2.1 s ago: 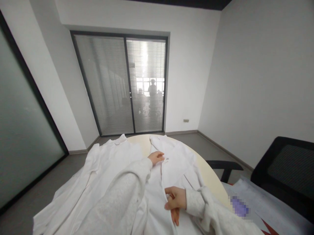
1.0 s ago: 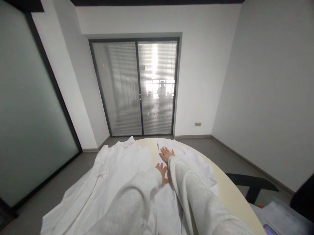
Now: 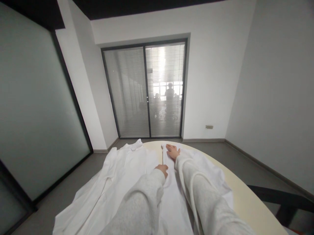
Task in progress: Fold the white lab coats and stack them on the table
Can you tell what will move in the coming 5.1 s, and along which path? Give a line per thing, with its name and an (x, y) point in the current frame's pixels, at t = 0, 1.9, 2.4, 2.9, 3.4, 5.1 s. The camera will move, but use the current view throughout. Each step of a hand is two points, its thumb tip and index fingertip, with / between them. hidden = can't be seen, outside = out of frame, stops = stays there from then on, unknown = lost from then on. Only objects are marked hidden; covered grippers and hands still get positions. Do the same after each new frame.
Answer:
white lab coat: (173, 183) (184, 201) (182, 197) (172, 200) (170, 198) (181, 196)
left hand: (165, 175)/(167, 168) (179, 225)/(176, 198) (194, 226)/(192, 233) outside (170, 164)/(169, 160) (163, 172)/(157, 164)
right hand: (169, 152)/(166, 146) (166, 166)/(167, 158) (166, 165)/(167, 158) (161, 166)/(163, 158) unknown

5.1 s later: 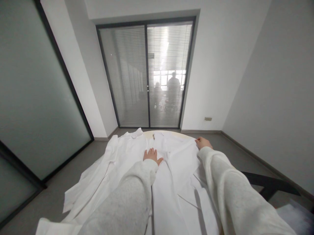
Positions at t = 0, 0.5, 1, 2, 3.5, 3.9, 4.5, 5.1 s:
white lab coat: (178, 178) (179, 176) (179, 176) (174, 176) (175, 173) (174, 172) (175, 174) (174, 175)
left hand: (163, 157)/(156, 150) (167, 160)/(165, 152) (168, 161)/(166, 153) (168, 159)/(166, 154) (173, 153)/(175, 153) (174, 155)/(176, 153) (173, 150)/(175, 148) (173, 151)/(173, 150)
right hand: (196, 141)/(197, 141) (195, 146)/(196, 148) (197, 145)/(198, 148) (174, 156)/(174, 154) (182, 138)/(180, 137) (180, 134)/(179, 131) (173, 150)/(173, 146) (176, 148)/(177, 145)

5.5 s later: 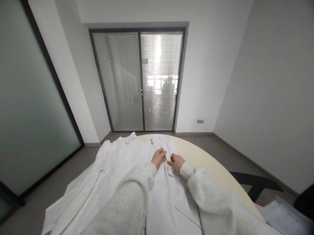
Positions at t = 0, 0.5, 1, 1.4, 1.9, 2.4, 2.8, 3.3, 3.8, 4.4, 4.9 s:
white lab coat: (169, 181) (170, 183) (171, 181) (171, 181) (172, 184) (172, 184) (173, 185) (174, 186) (169, 181) (167, 176) (170, 168)
left hand: (166, 151)/(164, 149) (168, 153)/(164, 150) (170, 153)/(169, 149) (166, 144)/(175, 150) (169, 151)/(167, 149) (167, 158)/(169, 153) (167, 156)/(166, 152) (162, 154)/(165, 153) (157, 153)/(159, 151) (162, 160)/(158, 154) (173, 183)/(171, 168)
right hand: (168, 163)/(171, 162) (171, 162)/(174, 163) (176, 151)/(178, 154) (173, 154)/(175, 156) (167, 164)/(166, 156) (171, 166)/(168, 162) (193, 185)/(194, 176) (186, 180)/(192, 186) (176, 171)/(175, 170) (170, 169)/(170, 160) (171, 160)/(171, 153)

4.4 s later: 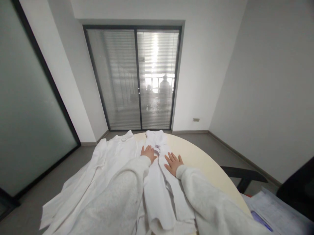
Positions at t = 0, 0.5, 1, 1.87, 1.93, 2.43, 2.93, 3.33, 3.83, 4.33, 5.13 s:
white lab coat: (162, 171) (164, 163) (164, 162) (160, 164) (160, 166) (160, 172) (163, 175) (164, 180) (163, 175) (162, 171) (162, 171)
left hand: (157, 156)/(154, 151) (166, 177)/(165, 163) (167, 173)/(168, 177) (153, 172)/(152, 171) (154, 175)/(151, 175) (156, 167)/(155, 168) unknown
right hand: (165, 164)/(165, 156) (166, 156)/(166, 149) (167, 165)/(165, 157) (163, 186)/(158, 168) (165, 187)/(158, 171) (161, 168)/(161, 166) (161, 166)/(159, 157) unknown

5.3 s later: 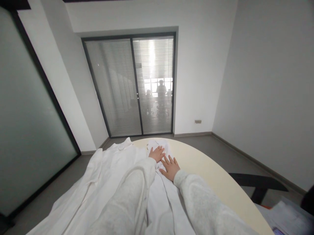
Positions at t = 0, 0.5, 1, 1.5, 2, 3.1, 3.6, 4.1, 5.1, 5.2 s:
white lab coat: (163, 184) (162, 184) (164, 182) (165, 183) (164, 183) (165, 181) (161, 177) (164, 180) (170, 214) (170, 212)
left hand: (164, 153)/(165, 149) (162, 168)/(160, 155) (161, 163)/(161, 158) (170, 173)/(172, 174) (162, 152)/(160, 149) (165, 152)/(166, 148) (151, 150)/(148, 148) (156, 152)/(156, 149) (148, 185)/(150, 189) (146, 185)/(149, 190)
right hand: (159, 170)/(160, 159) (159, 174)/(161, 159) (164, 162)/(167, 162) (163, 159)/(163, 160) (159, 176)/(161, 158) (160, 173)/(161, 159) (171, 153)/(174, 150) unknown

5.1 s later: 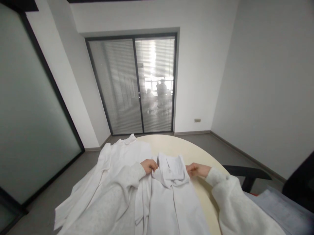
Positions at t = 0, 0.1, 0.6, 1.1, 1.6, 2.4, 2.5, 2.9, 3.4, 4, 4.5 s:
white lab coat: (172, 191) (172, 189) (170, 188) (172, 188) (171, 187) (170, 177) (170, 175) (167, 168) (167, 163) (167, 165) (168, 166)
right hand: (187, 176)/(185, 178) (188, 175)/(185, 177) (185, 172)/(187, 181) (177, 158)/(181, 162) (177, 155)/(176, 150) (175, 153)/(174, 145) (174, 152)/(173, 144) (173, 149)/(175, 139) (175, 146)/(176, 142) (178, 155)/(177, 150) (180, 164)/(175, 153)

